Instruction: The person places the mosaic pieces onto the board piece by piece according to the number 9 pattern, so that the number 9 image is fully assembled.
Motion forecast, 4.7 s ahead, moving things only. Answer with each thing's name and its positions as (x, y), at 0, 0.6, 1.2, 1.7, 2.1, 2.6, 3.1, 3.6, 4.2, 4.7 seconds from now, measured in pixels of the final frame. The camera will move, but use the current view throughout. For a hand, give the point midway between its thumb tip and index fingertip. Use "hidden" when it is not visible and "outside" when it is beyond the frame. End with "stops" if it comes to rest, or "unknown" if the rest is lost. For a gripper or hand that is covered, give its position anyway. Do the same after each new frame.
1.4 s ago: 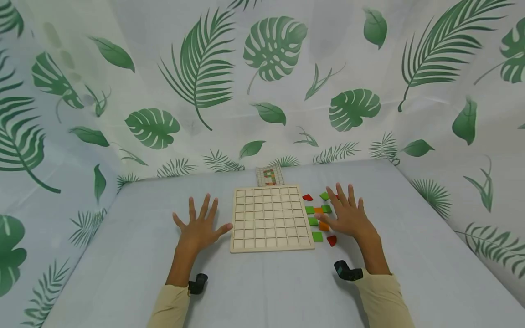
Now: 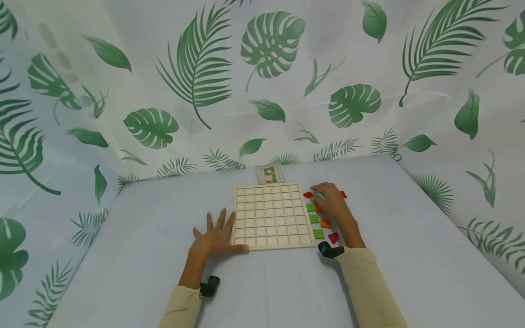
red quarter-circle mosaic piece: (308, 195) (308, 195) (308, 195) (310, 195) (310, 195) (310, 195) (314, 191) (311, 192) (304, 193) (296, 194)
right hand: (319, 193) (319, 195) (318, 196) (321, 197) (320, 197) (319, 195) (319, 191) (317, 192) (310, 192) (304, 193)

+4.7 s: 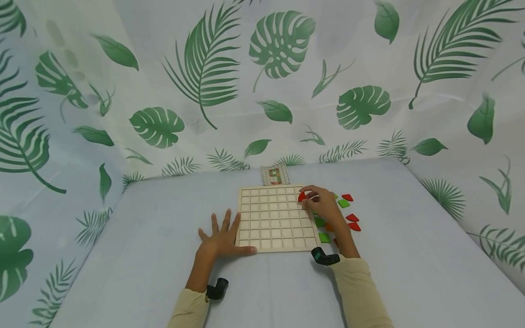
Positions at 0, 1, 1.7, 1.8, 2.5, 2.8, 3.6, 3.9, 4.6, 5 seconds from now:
red quarter-circle mosaic piece: (302, 197) (283, 195) (270, 197) (269, 197) (266, 197) stops
right hand: (310, 195) (292, 195) (280, 194) (280, 194) stops

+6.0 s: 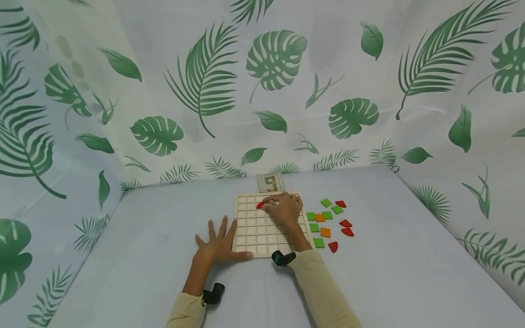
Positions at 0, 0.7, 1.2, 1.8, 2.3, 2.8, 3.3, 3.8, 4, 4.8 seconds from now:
right hand: (273, 202) (275, 200) (276, 199) (282, 199) (288, 196) (300, 192) (319, 191) (332, 196) (335, 199) (336, 202)

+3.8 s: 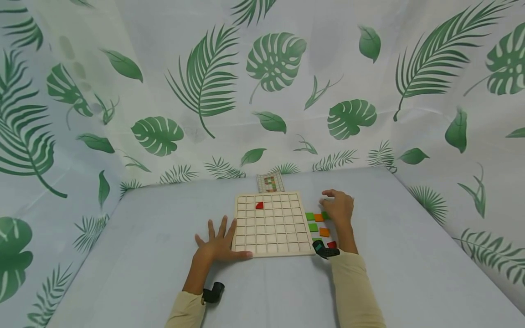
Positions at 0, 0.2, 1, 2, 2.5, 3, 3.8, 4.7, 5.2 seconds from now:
green square mosaic piece: (324, 201) (325, 202) (323, 202) (322, 201) (317, 196) (304, 195) (288, 200) (277, 201) (271, 203)
right hand: (330, 196) (334, 199) (335, 202) (333, 200) (327, 196) (314, 195) (297, 199) (285, 201) (279, 201)

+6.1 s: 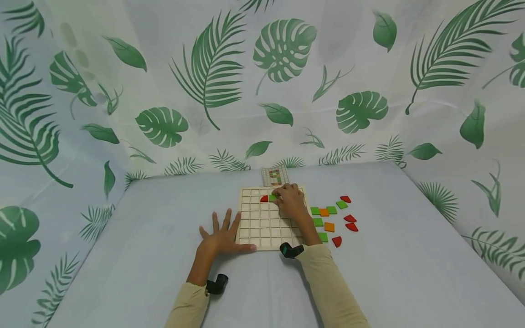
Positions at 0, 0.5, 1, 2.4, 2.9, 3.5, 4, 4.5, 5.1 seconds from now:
right hand: (281, 197) (282, 197) (282, 197) (282, 197) (282, 197) (284, 196) (290, 196) (300, 192) (323, 187)

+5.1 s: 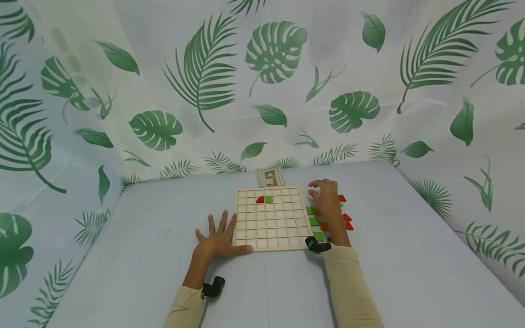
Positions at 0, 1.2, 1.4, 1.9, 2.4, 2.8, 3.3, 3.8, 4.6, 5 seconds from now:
red quarter-circle mosaic piece: hidden (342, 197) (342, 196) (340, 194) (339, 194) (337, 194) (337, 195) (337, 195) (334, 195) (331, 194)
right hand: (318, 187) (350, 196) (349, 196) (349, 195) (348, 194) (346, 194) (346, 196) (346, 196) (342, 195) (339, 195)

